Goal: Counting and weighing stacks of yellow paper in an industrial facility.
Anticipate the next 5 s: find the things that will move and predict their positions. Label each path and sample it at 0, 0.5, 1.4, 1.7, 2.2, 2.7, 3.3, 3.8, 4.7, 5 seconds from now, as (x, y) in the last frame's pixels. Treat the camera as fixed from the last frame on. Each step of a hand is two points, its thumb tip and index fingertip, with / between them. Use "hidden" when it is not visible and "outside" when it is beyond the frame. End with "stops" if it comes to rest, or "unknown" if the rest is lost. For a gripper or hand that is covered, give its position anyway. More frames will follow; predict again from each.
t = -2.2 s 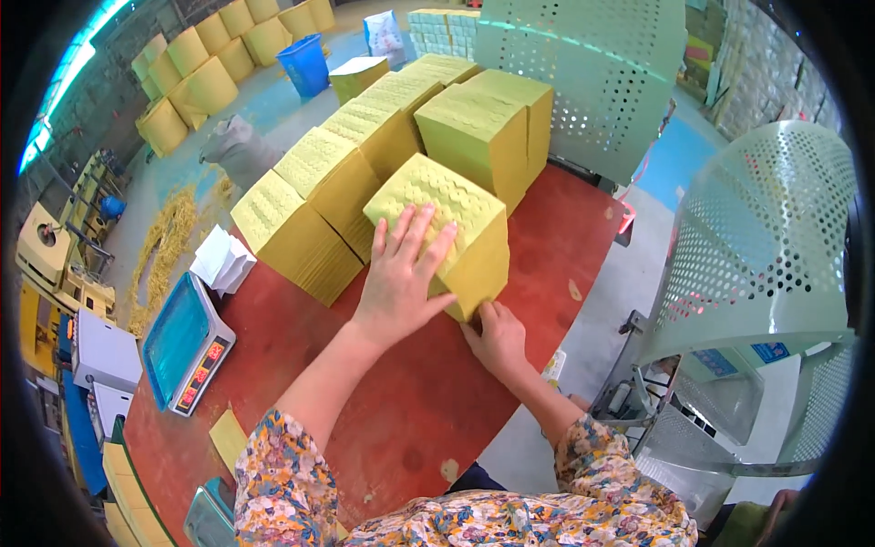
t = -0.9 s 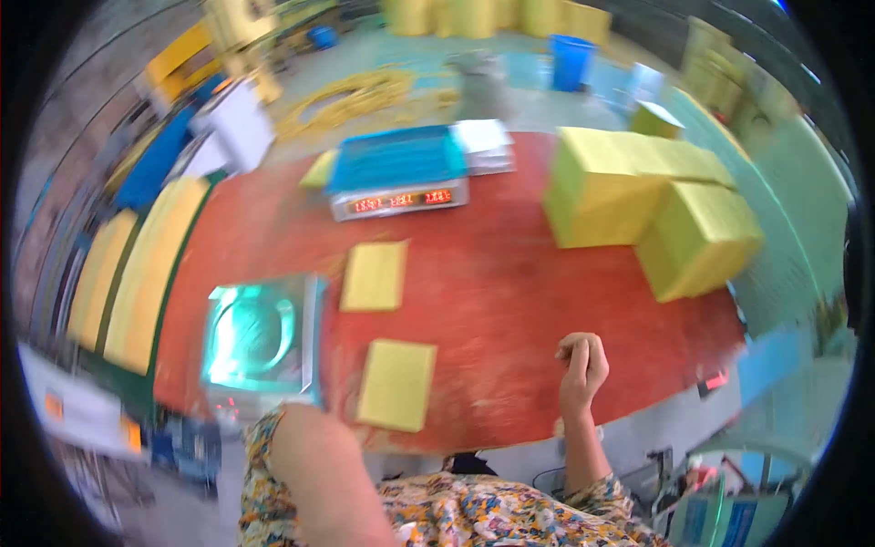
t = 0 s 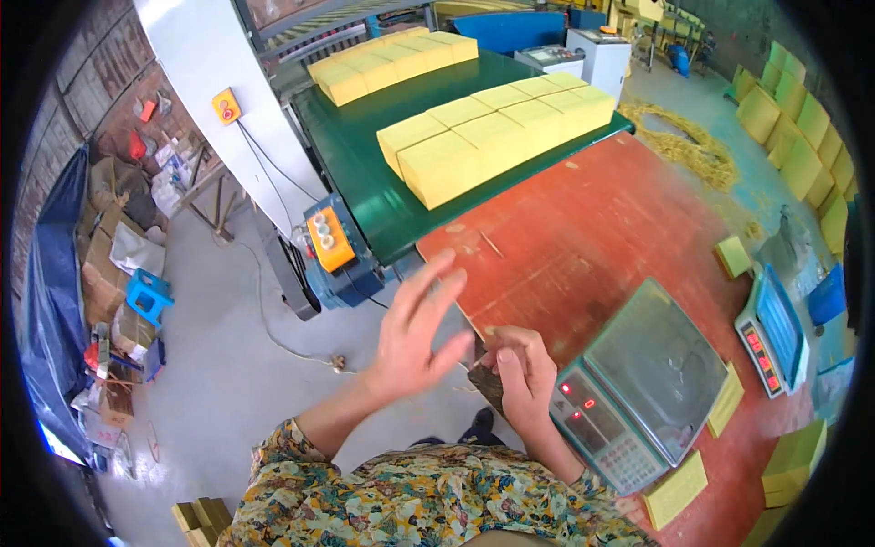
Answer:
yellow paper stack: (440, 170) (444, 167) (480, 250) (506, 329) (513, 301) (688, 328) (688, 350) stops
yellow paper stack: (492, 144) (492, 144) (492, 144) (492, 144) (492, 144) (492, 144) (492, 144) (498, 144) (521, 286) (500, 294)
left hand: (466, 345)/(453, 278) (435, 154)/(430, 141) (471, 244)/(475, 226) (491, 320)/(516, 281) (497, 269)/(518, 256) (650, 331)/(660, 325) (596, 316)/(606, 342) (508, 146)/(491, 119) (493, 280)/(514, 258) (444, 302)/(450, 320)
right hand: (503, 349)/(498, 336) (446, 216)/(452, 197) (468, 291)/(487, 278) (478, 380)/(478, 372) (503, 348)/(501, 338) (696, 370)/(713, 354) (690, 378)/(705, 355) (507, 209)/(510, 190) (527, 281)/(554, 258) (512, 305)/(546, 276)

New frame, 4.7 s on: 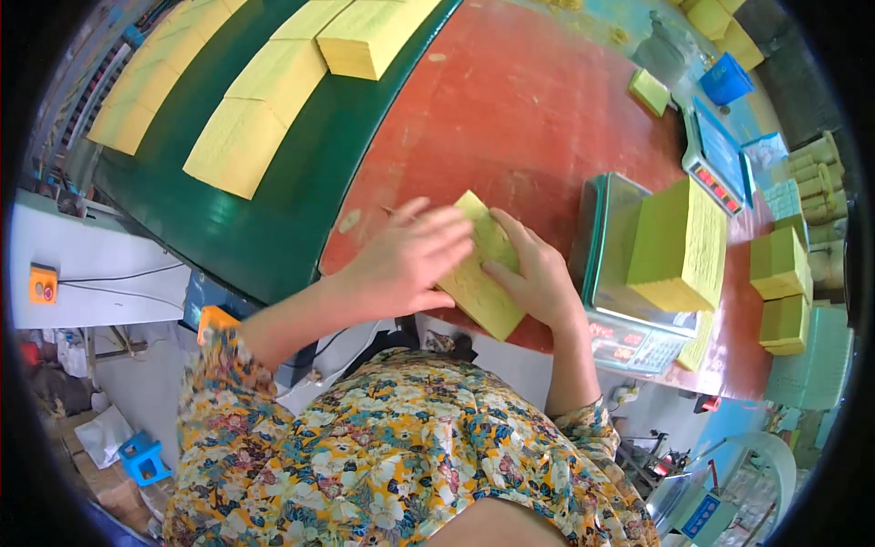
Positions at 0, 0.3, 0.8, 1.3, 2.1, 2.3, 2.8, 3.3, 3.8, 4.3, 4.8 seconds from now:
yellow paper stack: (678, 246) (678, 246) (678, 246) (678, 246) (678, 246) (678, 246) (678, 246) (678, 246) (643, 272) (663, 264) (663, 264)
yellow paper stack: (481, 267) (463, 289) (437, 321) (622, 260) (736, 233) (753, 239) (726, 234) (717, 227) (700, 207) (720, 238) (720, 238)
left hand: (452, 288)/(463, 248) (402, 323)/(413, 324) (408, 345)/(410, 317) (526, 248)/(558, 238) (758, 196)/(731, 195) (775, 205)/(748, 197) (749, 202)/(716, 199) (715, 183)/(693, 171) (668, 211)/(656, 193) (644, 249)/(642, 230) (472, 374)/(486, 369)
right hand: (490, 262)/(503, 214) (484, 293)/(502, 238) (461, 338)/(485, 281) (662, 309)/(649, 268) (738, 245)/(724, 232) (752, 251)/(739, 237) (729, 246)/(713, 231) (724, 248)/(710, 233) (715, 250)/(696, 220) (712, 345)/(707, 316) (608, 444)/(604, 437)

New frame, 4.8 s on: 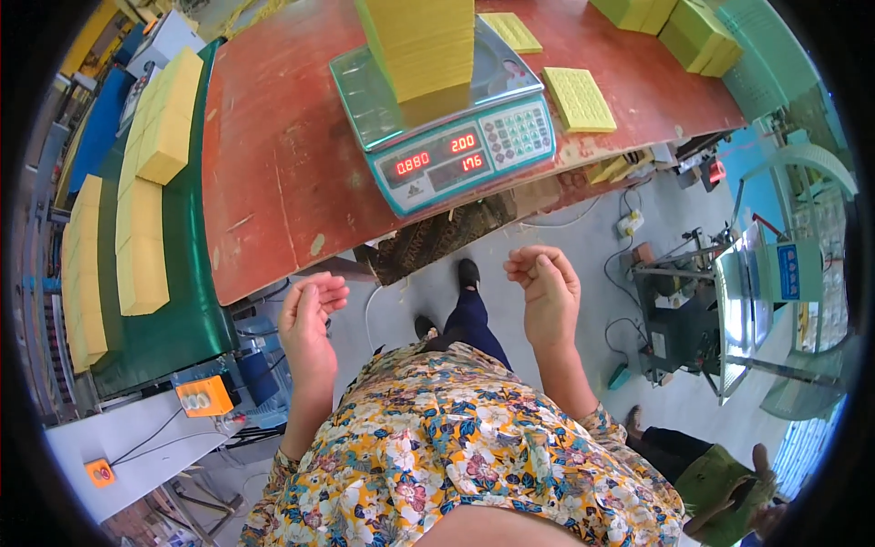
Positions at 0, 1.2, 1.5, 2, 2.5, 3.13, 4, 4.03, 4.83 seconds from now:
thin bunch of yellow sheets: (580, 98) (580, 98) (579, 97) (600, 96) (611, 97) outside outside outside hidden
left hand: (307, 286)/(326, 276) (586, 138)/(586, 133) (578, 134)/(579, 118) (594, 135)/(594, 129) (572, 106)/(573, 115) outside outside outside (300, 151)/(314, 179)
right hand: (542, 258)/(526, 253) (633, 195)/(625, 188) (662, 187)/(656, 183) (636, 165)/(624, 163) (640, 133)/(629, 114) outside outside outside (552, 63)/(538, 60)

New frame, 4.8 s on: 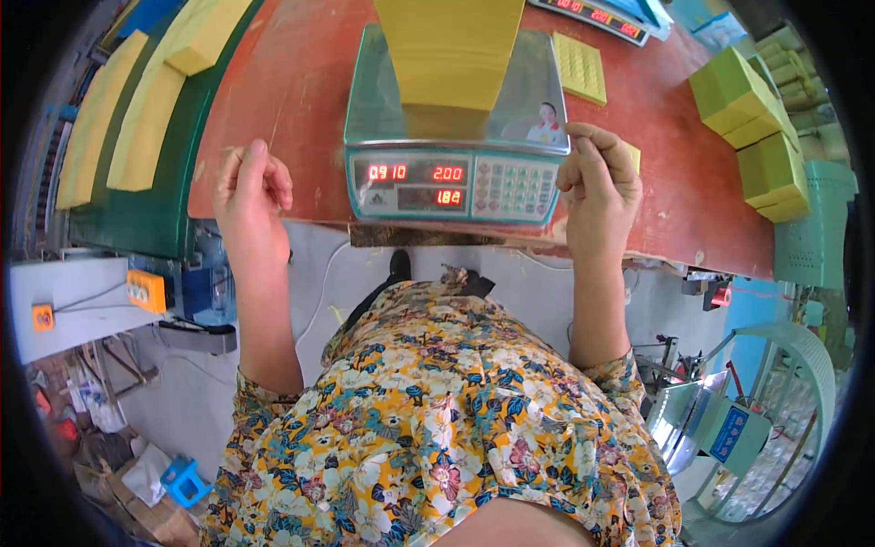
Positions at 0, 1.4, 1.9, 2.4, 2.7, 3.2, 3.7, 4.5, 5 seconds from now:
thin bunch of yellow sheets: hidden (642, 185) (651, 188) (634, 224) (665, 90) outside outside hidden hidden
left hand: (260, 142)/(264, 175) (599, 215)/(611, 202) (598, 208)/(599, 202) (578, 235)/(583, 215) (541, 85)/(535, 103) outside outside (214, 65)/(231, 103) (216, 62)/(238, 97)
right hand: (582, 142)/(568, 131) (609, 316)/(606, 306) (612, 297)/(606, 288) (616, 269)/(614, 256) (658, 189)/(657, 168) outside outside (624, 104)/(612, 77) (632, 136)/(621, 108)

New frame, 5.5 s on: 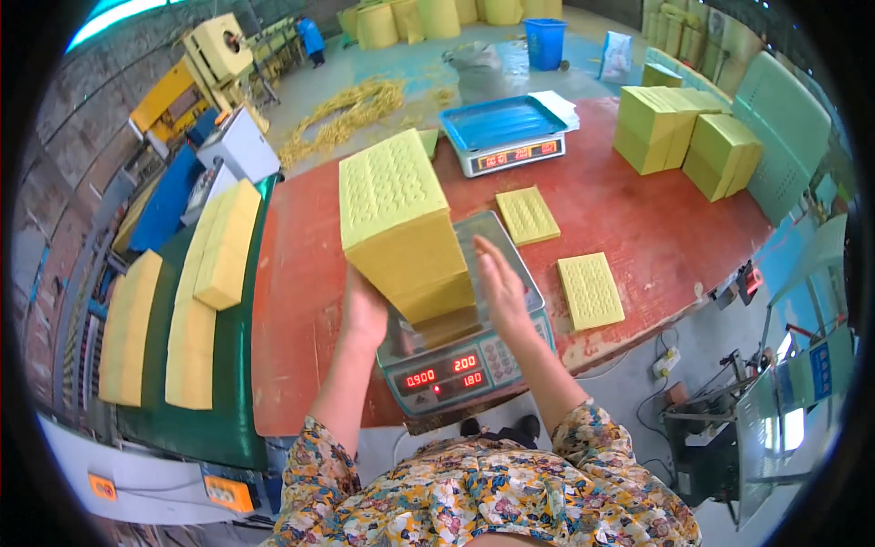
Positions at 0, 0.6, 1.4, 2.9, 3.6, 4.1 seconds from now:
yellow paper stack: (432, 295) (457, 270) (450, 302) (509, 241) (476, 278) (462, 312)
yellow paper stack: (398, 219) (434, 223) (413, 223) (526, 180) (453, 217) (427, 234)
thin bunch of yellow sheets: (388, 185) (363, 189) (402, 198) hidden (382, 204) (396, 205)
left hand: (355, 255)/(374, 243) (367, 258)/(383, 247) (378, 280)/(361, 229) (406, 187)/(386, 158) (292, 174)/(310, 146) (399, 272)/(411, 261)
right hand: (485, 257)/(480, 239) (452, 304)/(466, 272) (483, 188)/(474, 173) (435, 298)/(440, 232) (503, 271)/(499, 244) (505, 312)/(503, 293)

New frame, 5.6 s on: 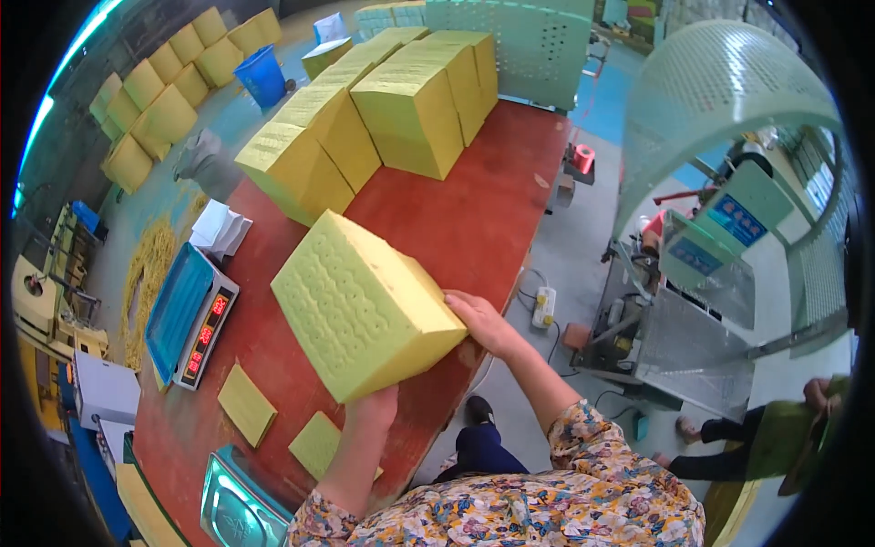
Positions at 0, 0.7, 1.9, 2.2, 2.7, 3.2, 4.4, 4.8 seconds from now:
yellow paper stack: (417, 321) (432, 233) (398, 176) (398, 176) (398, 176) (398, 176) hidden hidden
yellow paper stack: (355, 304) (383, 195) (402, 117) (402, 117) (402, 117) (402, 117) hidden hidden
thin bunch of yellow sheets: (339, 301) (370, 190) hidden hidden hidden hidden hidden hidden
pair of yellow paper stacks: (160, 526) (160, 526) (160, 526) (160, 526) (160, 526) (160, 526) (170, 528) (191, 531)
left hand: (370, 358)/(364, 334) (370, 245)/(354, 238) (415, 169)/(401, 128) (379, 423)/(329, 392) outside unknown
right hand: (450, 296)/(437, 297) (466, 208)/(460, 205) (427, 219)/(430, 211) (380, 417)/(370, 386) outside outside (142, 510)/(143, 504) (161, 499)/(164, 496)

